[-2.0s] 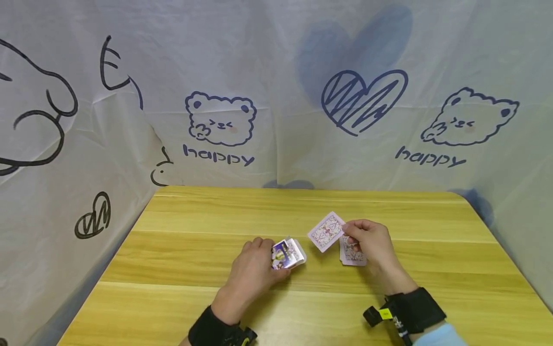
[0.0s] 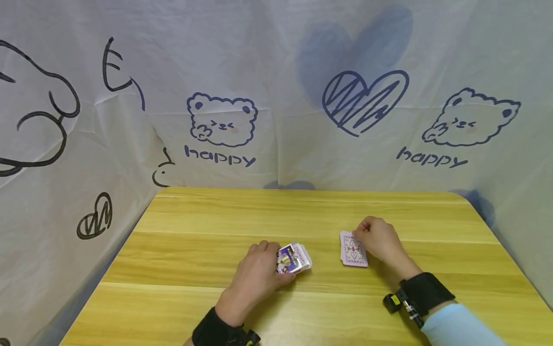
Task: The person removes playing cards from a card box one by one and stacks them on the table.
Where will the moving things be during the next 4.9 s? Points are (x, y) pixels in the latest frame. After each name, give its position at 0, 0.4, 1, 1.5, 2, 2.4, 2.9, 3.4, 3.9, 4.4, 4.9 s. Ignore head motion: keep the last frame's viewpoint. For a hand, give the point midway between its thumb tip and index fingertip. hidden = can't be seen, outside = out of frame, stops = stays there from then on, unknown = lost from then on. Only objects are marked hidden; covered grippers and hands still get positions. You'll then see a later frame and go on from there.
pink-backed playing card: hidden hidden hidden (306, 251) (303, 246) (305, 245) (327, 237) (363, 247) (357, 247) stops
right hand: (350, 230) (314, 244) (305, 257) (307, 253) (306, 249) (309, 246) (338, 225) (360, 227) (354, 229) stops

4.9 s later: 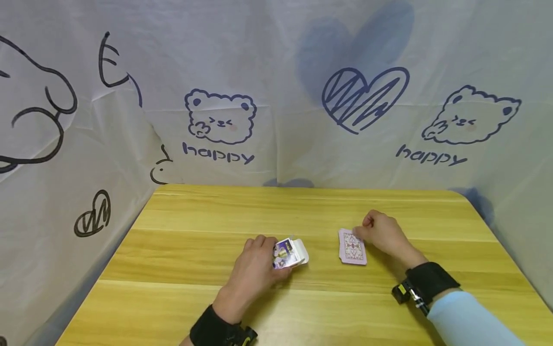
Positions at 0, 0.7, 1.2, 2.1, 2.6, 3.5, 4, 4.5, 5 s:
pink-backed playing card: hidden hidden hidden (303, 243) (315, 235) (355, 245) stops
right hand: (353, 226) (305, 252) (303, 260) (310, 245) (327, 227) (353, 228) (353, 230) (326, 231) (302, 255)

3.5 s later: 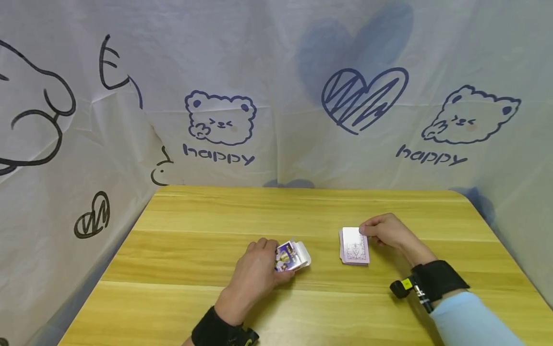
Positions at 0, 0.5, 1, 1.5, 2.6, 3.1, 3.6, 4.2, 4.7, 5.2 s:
pink-backed playing card: hidden hidden hidden hidden (303, 252) (300, 246) (312, 237) (356, 246) stops
right hand: (354, 229) (353, 231) (326, 232) (303, 256) (304, 253) (306, 248) (326, 231) (355, 228) stops

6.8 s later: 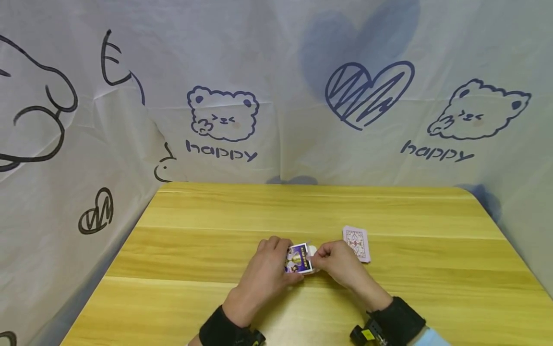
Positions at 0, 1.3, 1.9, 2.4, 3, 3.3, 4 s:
pink-backed playing card: hidden (308, 239) (359, 240) (355, 244) stops
right hand: (309, 258) (318, 238) (358, 221) (355, 228) (353, 225) (331, 231) (309, 257)

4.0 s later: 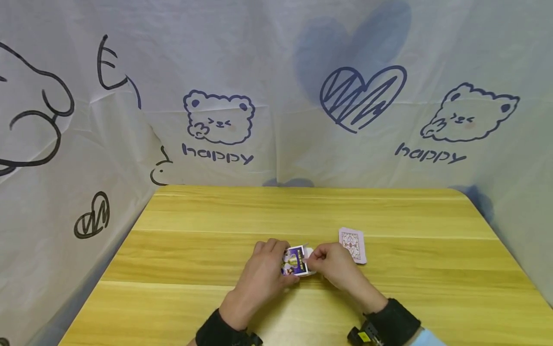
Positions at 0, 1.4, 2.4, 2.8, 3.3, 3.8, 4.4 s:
pink-backed playing card: hidden (306, 242) (355, 246) (354, 245) (356, 240) stops
right hand: (305, 259) (319, 236) (353, 227) (353, 231) (346, 225) (311, 243) (310, 254)

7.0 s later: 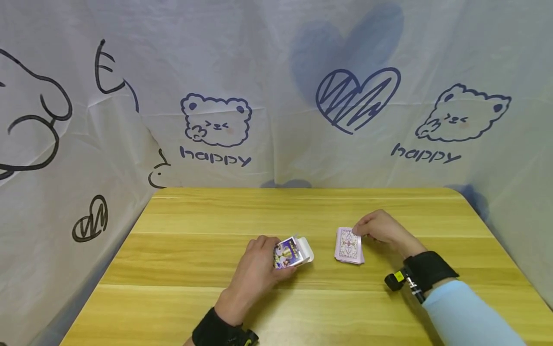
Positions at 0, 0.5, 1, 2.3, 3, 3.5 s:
right hand: (348, 229) (348, 231) (344, 226) (305, 249) (307, 241) (317, 231)

